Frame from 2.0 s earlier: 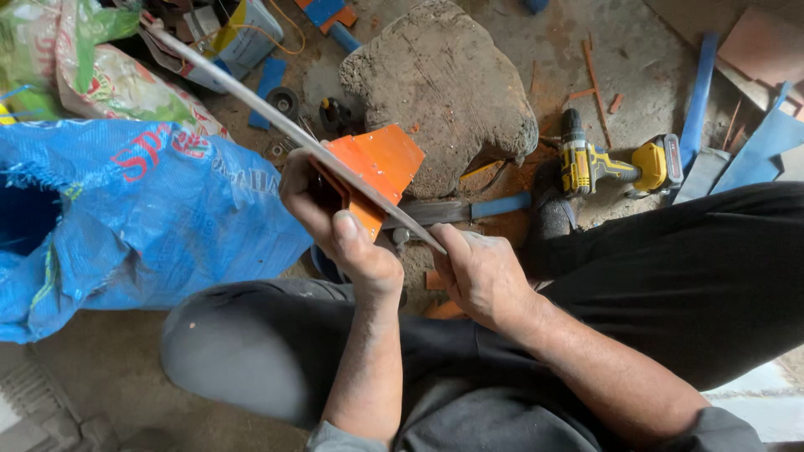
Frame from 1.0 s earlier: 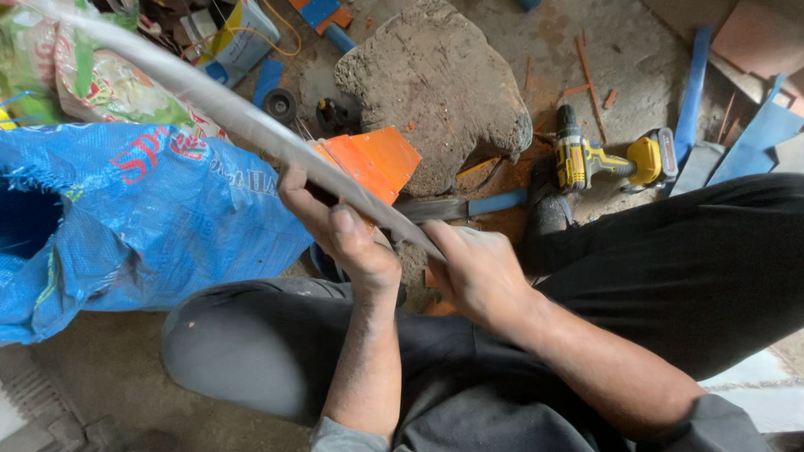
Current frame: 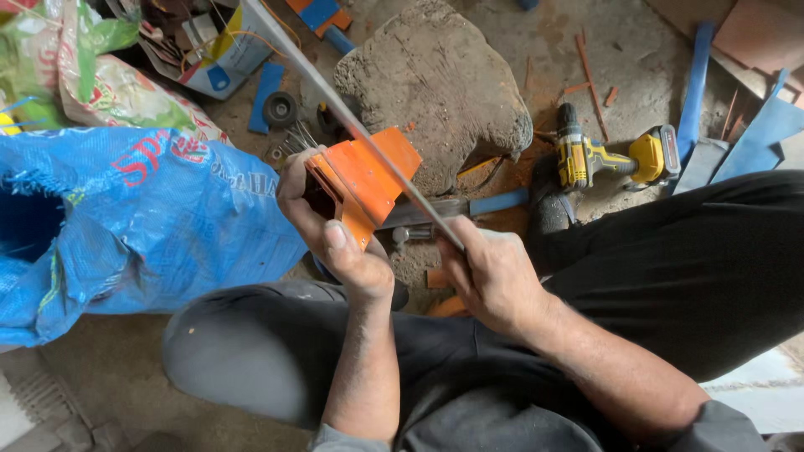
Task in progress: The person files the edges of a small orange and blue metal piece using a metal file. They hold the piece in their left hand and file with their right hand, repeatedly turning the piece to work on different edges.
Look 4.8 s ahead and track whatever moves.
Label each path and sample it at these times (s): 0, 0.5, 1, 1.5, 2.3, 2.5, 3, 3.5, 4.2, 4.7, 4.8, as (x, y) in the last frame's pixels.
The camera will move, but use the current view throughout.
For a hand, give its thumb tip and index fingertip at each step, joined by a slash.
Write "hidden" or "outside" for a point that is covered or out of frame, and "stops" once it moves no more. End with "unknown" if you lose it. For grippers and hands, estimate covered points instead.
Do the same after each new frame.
orange riveted sheath: (366, 177) (366, 170) (362, 166) (365, 171) (374, 176) (371, 172) (370, 172) (376, 163) (368, 180) (371, 171) (373, 170)
long metal blade (file): (352, 123) (342, 119) (349, 121) (362, 128) (329, 128) (351, 125) (346, 122) (268, 136) (350, 123) (357, 124) (324, 131)
left hand: (329, 224)/(317, 160) (331, 222)/(314, 155) (334, 220)/(317, 153) (340, 225)/(319, 158) (354, 236)/(328, 164) (352, 234)/(328, 164) (346, 229)/(322, 157) (335, 232)/(319, 158) (349, 247)/(324, 170) (352, 242)/(326, 164) (357, 240)/(326, 163)
right hand: (444, 253)/(443, 235) (438, 245)/(440, 233) (437, 247)/(444, 242) (443, 251)/(455, 249) (433, 239)/(439, 226) (438, 245)/(442, 235) (445, 245)/(445, 232) (445, 271)/(441, 238) (428, 230)/(439, 226) (439, 230)/(446, 227) (435, 242)/(438, 218)

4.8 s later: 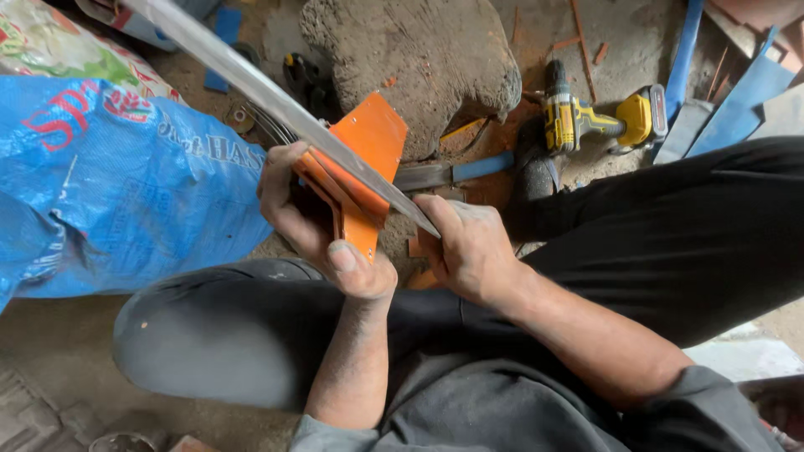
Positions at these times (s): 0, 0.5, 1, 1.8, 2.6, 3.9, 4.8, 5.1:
orange riveted sheath: (356, 166) (351, 170) (356, 170) (327, 175) (329, 170) (309, 144) (313, 156) (315, 148)
long metal blade (file): (295, 116) (320, 105) (252, 111) (335, 131) (335, 128) (381, 107) (357, 114) (361, 110)
left hand: (340, 247)/(299, 156) (324, 253)/(295, 160) (324, 257)/(296, 169) (271, 252)/(265, 172) (261, 233)/(255, 152) (221, 184)/(232, 109) (216, 195)/(252, 124) (215, 197)/(244, 127)
right hand: (420, 235)/(424, 211) (420, 223)/(431, 215) (413, 240)/(414, 217) (436, 230)/(437, 218) (435, 218)/(438, 206) (443, 204)/(448, 192) (433, 213)/(434, 201) (433, 208)/(435, 198)

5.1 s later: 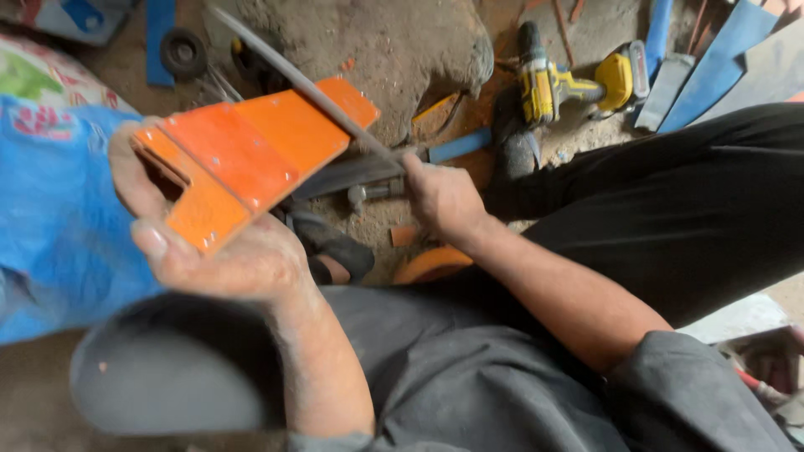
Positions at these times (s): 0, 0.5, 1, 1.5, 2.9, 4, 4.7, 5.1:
orange riveted sheath: (249, 153) (246, 141) (248, 158) (254, 150) (298, 152) (293, 169) (284, 171) (290, 191)
long metal blade (file): (310, 90) (215, 106) (316, 90) (314, 79) (507, 16) (206, 140) (259, 100) (292, 114)
left hand: (129, 232)/(159, 138) (123, 224)/(136, 129) (140, 238)/(158, 137) (117, 258)/(149, 150) (225, 144)/(262, 93) (244, 253)/(179, 184) (238, 255)/(175, 201) (235, 246)/(200, 197)
right hand: (404, 190)/(404, 179) (399, 216)/(394, 190) (412, 183)/(412, 172) (398, 169)/(403, 168) (484, 110)/(480, 129) (387, 228)/(377, 195) (385, 236)/(387, 201) (400, 204)/(397, 192)

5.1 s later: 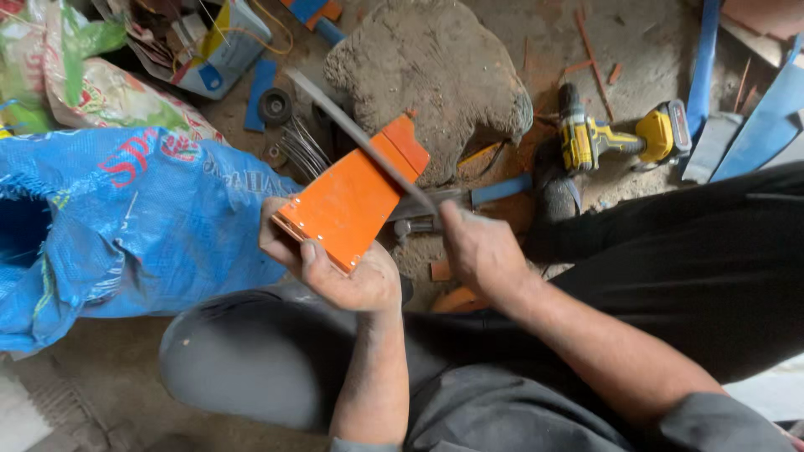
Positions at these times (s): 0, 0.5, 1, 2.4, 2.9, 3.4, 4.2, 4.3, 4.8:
orange riveted sheath: (354, 197) (358, 184) (364, 209) (367, 234) (372, 229) (360, 222) (362, 214) (361, 221) (371, 212)
long metal blade (file): (362, 141) (343, 115) (281, 182) (296, 189) (289, 170) (329, 148) (277, 196) (265, 176) (270, 170)
left hand: (305, 235)/(284, 195) (298, 232)/(297, 193) (329, 249)/(314, 202) (305, 241)/(305, 197) (312, 234)/(312, 193) (306, 236)/(315, 198) (300, 229)/(301, 188) (297, 228)/(302, 186) (309, 222)/(309, 180)
right hand: (446, 227)/(445, 216) (444, 231)/(448, 222) (459, 320)/(449, 299) (455, 326)/(448, 312) (458, 319)/(445, 294) (451, 302)/(448, 288) (457, 320)/(445, 307) (444, 304)/(431, 286) (453, 307)/(444, 284)

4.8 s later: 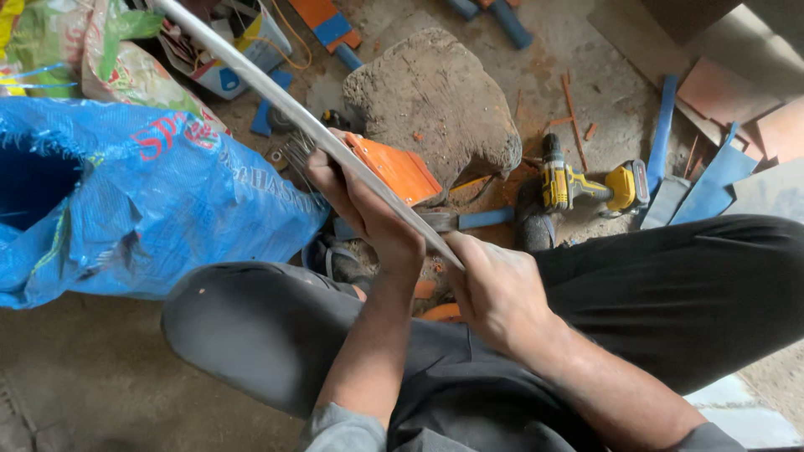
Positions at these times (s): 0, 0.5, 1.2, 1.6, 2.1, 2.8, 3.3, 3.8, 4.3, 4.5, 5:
long metal blade (file): (314, 129) (351, 139) (342, 127) (338, 129) (344, 133) (361, 119) (357, 122) (353, 118) (356, 121) (383, 119) (379, 127)
left hand: (343, 170)/(345, 142) (346, 163)/(347, 135) (346, 160)/(349, 134) (346, 163)/(348, 138) (354, 160)/(354, 136) (352, 155)/(354, 133) (356, 156)/(357, 131) (354, 153)/(360, 131) stops
right hand: (450, 269)/(446, 242) (465, 265)/(463, 249) (440, 247)/(448, 242) (447, 265)/(447, 241) (453, 263)/(452, 243) (444, 251)/(449, 239) (441, 250)/(448, 239) (443, 242)/(446, 228) (444, 250)/(444, 230) (455, 260)/(456, 250) (452, 262)/(458, 254)

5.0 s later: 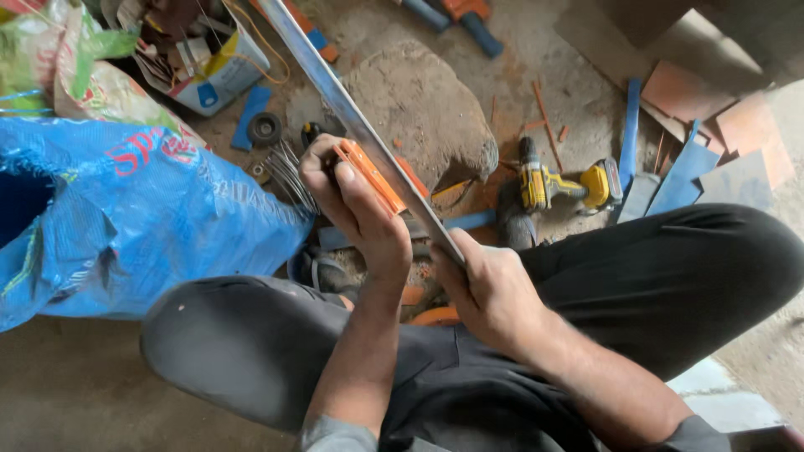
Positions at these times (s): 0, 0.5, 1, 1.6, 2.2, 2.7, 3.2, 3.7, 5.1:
orange riveted sheath: (378, 177) (381, 170) (384, 161) (385, 170) (390, 167) (389, 167) (390, 173) (393, 175) (396, 169)
long metal blade (file): (359, 129) (361, 121) (355, 115) (341, 114) (348, 112) (346, 106) (344, 112) (332, 110) (343, 125)
left hand: (338, 161)/(340, 140) (339, 155)/(339, 132) (337, 156)/(341, 136) (344, 161)/(344, 135) (348, 161)/(350, 145) (348, 155)/(352, 142) (349, 160)/(356, 146) (347, 157)/(345, 139) (358, 166)/(353, 143)
right hand: (439, 261)/(444, 252) (438, 255)/(442, 251) (430, 247)/(435, 239) (426, 245)/(419, 223) (421, 242)/(419, 227) (422, 236)/(419, 225) (421, 238)/(417, 227) (417, 239)/(419, 227) (440, 247)/(438, 234)

